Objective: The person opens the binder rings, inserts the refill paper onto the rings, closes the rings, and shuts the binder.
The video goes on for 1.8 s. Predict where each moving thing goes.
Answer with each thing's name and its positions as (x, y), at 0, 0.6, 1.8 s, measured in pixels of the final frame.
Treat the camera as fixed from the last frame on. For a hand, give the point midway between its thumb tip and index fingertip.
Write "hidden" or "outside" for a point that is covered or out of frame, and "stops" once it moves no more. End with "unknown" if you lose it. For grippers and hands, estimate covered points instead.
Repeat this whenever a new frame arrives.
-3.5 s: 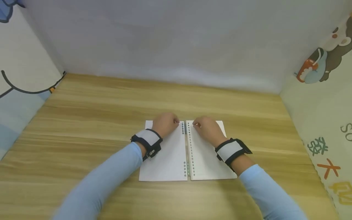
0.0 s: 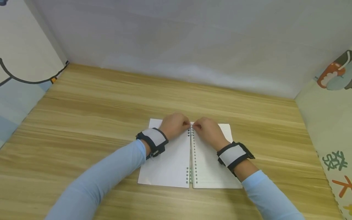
left hand: (188, 125) (187, 127) (188, 133)
right hand: (190, 126) (192, 128) (192, 133)

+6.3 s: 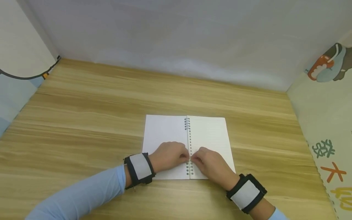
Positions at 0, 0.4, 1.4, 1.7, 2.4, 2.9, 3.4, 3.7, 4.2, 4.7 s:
ring binder notebook with translucent cover: (188, 147) (188, 147) (189, 147) (188, 147) (188, 147) (188, 147) (188, 147) (188, 147) (188, 147) (198, 148)
left hand: (185, 157) (184, 158) (185, 163) (185, 166) (184, 170) (183, 170) (179, 166) (178, 169) (148, 144) (175, 138)
right hand: (189, 157) (191, 159) (190, 163) (191, 166) (191, 170) (196, 149) (194, 127) unknown

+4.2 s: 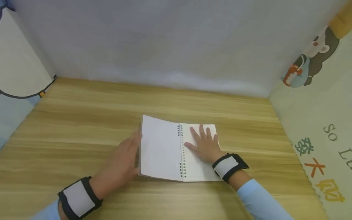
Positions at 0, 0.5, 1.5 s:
ring binder notebook with translucent cover: (181, 152) (190, 152) (201, 148)
left hand: (143, 151) (168, 144) (186, 150)

